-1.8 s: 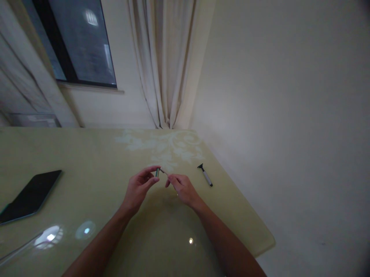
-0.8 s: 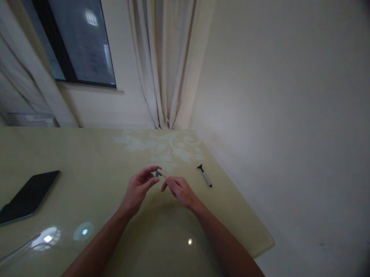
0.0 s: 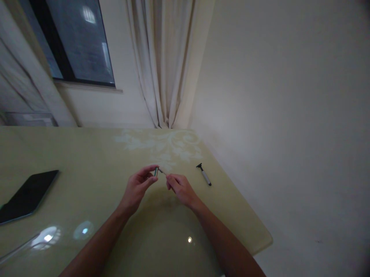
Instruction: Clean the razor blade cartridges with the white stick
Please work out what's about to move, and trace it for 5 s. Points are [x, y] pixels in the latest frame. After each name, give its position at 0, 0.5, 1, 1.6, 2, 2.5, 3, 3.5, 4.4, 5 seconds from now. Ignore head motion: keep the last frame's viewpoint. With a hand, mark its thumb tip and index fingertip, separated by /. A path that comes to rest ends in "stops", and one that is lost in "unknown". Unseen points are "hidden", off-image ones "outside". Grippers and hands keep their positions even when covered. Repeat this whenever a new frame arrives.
white stick brush with dark bristles: [167, 178] [167, 178] [164, 183] [166, 175] [164, 159] [158, 160] [160, 159] [163, 156] [162, 156] [165, 164]
razor blade cartridge: [156, 172] [155, 172] [155, 172] [154, 169] [151, 156] [150, 155] [150, 152] [152, 153] [155, 154] [154, 161]
left hand: [158, 176]/[158, 168] [158, 177]/[158, 167] [157, 176]/[157, 167] [157, 172]/[155, 164] [154, 159]/[151, 152] [154, 159]/[152, 151] [153, 157]/[151, 150] [153, 157]/[152, 149] [157, 156]/[157, 148] [158, 162]/[156, 153]
right hand: [166, 175]/[169, 189] [165, 175]/[169, 191] [164, 177]/[171, 192] [164, 170]/[168, 184] [162, 158]/[160, 169] [160, 159]/[160, 171] [160, 160]/[167, 170] [161, 156]/[168, 167] [162, 155]/[168, 167] [165, 159]/[172, 173]

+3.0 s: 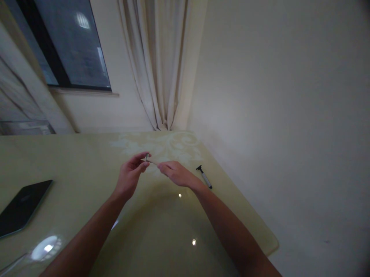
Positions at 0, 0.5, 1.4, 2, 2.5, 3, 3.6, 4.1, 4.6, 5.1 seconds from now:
white stick brush with dark bristles: [157, 165] [159, 161] [157, 162] [161, 173] [163, 176] [193, 173] [213, 170] [211, 173] [214, 177] [213, 176]
razor blade cartridge: [146, 158] [148, 158] [151, 159] [149, 167] [150, 167] [168, 170] [195, 174] [194, 175] stops
left hand: [150, 162]/[149, 154] [150, 162]/[149, 154] [154, 161]/[154, 153] [155, 168]/[154, 157] [154, 167]/[153, 157] [171, 170]/[167, 162] [196, 178]/[193, 171] [196, 178]/[193, 172] [192, 182]/[188, 174] [155, 190]/[152, 199]
right hand: [158, 165]/[165, 174] [159, 160]/[166, 171] [160, 159]/[166, 171] [163, 164]/[170, 178] [162, 168]/[171, 181] [188, 165]/[186, 177] [210, 170]/[207, 172] [208, 172]/[206, 172] [212, 167]/[211, 170] [217, 169]/[217, 175]

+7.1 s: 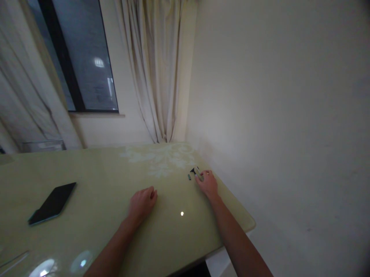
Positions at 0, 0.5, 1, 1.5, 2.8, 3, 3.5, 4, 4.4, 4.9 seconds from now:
white stick brush with dark bristles: [201, 172] [201, 172] [198, 173] [195, 171] [179, 172] [159, 175] [152, 180] stops
razor blade cartridge: [189, 177] [189, 178] [182, 178] [177, 182] [161, 181] [144, 186] [137, 189] stops
black and silver razor handle: [197, 176] [197, 176] [196, 176] [194, 175] [177, 179] [155, 183] [147, 189] stops
razor blade cartridge: [192, 170] [192, 170] [191, 171] [189, 170] [172, 173] [151, 177] [142, 178] stops
left hand: [155, 192]/[153, 198] [189, 180]/[186, 175] [183, 181]/[181, 178] [179, 185]/[177, 181] [161, 185]/[162, 181] [144, 189]/[144, 185] [136, 193]/[137, 188] [136, 191]/[136, 187] [138, 189]/[137, 184] [146, 188]/[138, 183]
right hand: [197, 177]/[200, 175] [197, 178]/[199, 179] [198, 178]/[199, 180] [197, 177]/[198, 179] [178, 182]/[178, 182] [155, 185]/[157, 183] [150, 184]/[151, 186] [154, 184]/[151, 184] [154, 185]/[153, 181] [153, 187]/[155, 184]

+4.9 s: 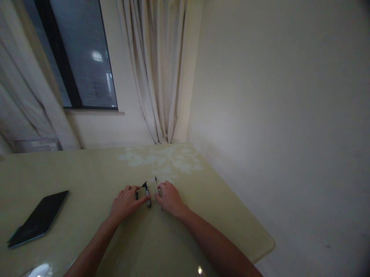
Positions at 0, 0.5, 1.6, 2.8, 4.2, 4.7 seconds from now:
white stick brush with dark bristles: [158, 190] [160, 189] [165, 177] stops
black and silver razor handle: [148, 195] [148, 195] [145, 192] [162, 194] [187, 177] [199, 175]
razor blade cartridge: [143, 184] [143, 184] [143, 182] [154, 192] [169, 185] [191, 182]
left hand: [147, 195]/[139, 188] [137, 198]/[136, 193] [149, 193]/[144, 202] [157, 198]/[158, 188] [172, 191]/[169, 184] [192, 187]/[189, 182]
right hand: [156, 194]/[157, 190] [155, 196]/[158, 190] [163, 183]/[161, 184] [161, 192]/[162, 203] [183, 167]/[179, 170] [197, 165]/[193, 170]

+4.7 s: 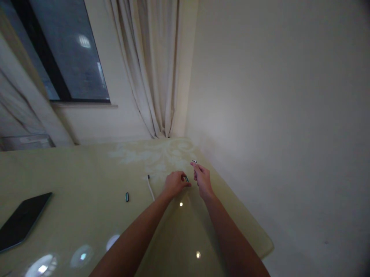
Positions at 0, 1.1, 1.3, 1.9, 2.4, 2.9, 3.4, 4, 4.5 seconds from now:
razor blade cartridge: [127, 197] [127, 197] [128, 196] [163, 189] [164, 190] [161, 194] [158, 198] stops
black and silver razor handle: [196, 172] [182, 181] [176, 184] [176, 189] [176, 190] [173, 195] [171, 199] [172, 191] [172, 191]
left hand: [189, 184]/[186, 179] [129, 202]/[128, 192] [132, 199]/[131, 195] [164, 193]/[168, 182] [165, 197]/[169, 184] [160, 195]/[164, 194] [160, 198]/[165, 196] [159, 202]/[161, 187] [161, 203]/[162, 189]
right hand: [194, 162]/[190, 167] [178, 171]/[174, 173] [172, 176]/[168, 179] [166, 190]/[164, 188] [165, 194]/[164, 193] [162, 199]/[162, 195] [161, 204]/[159, 199] [159, 195]/[160, 196] [158, 197]/[158, 197]

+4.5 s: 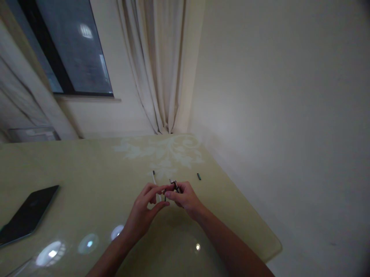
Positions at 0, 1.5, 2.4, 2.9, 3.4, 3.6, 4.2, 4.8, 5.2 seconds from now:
black and silver razor handle: [177, 189] [168, 197] [168, 198] [168, 199] [167, 200] [168, 201] [167, 198] stops
left hand: [167, 200]/[168, 186] [161, 202]/[164, 188] [161, 203]/[165, 189] stops
right hand: [164, 193]/[163, 194] [168, 195]/[165, 213] [168, 196]/[166, 214] [168, 196]/[164, 214] [167, 199]/[171, 213] [167, 199]/[173, 212] [167, 197]/[174, 210] [165, 201]/[170, 210] [163, 200]/[170, 210]

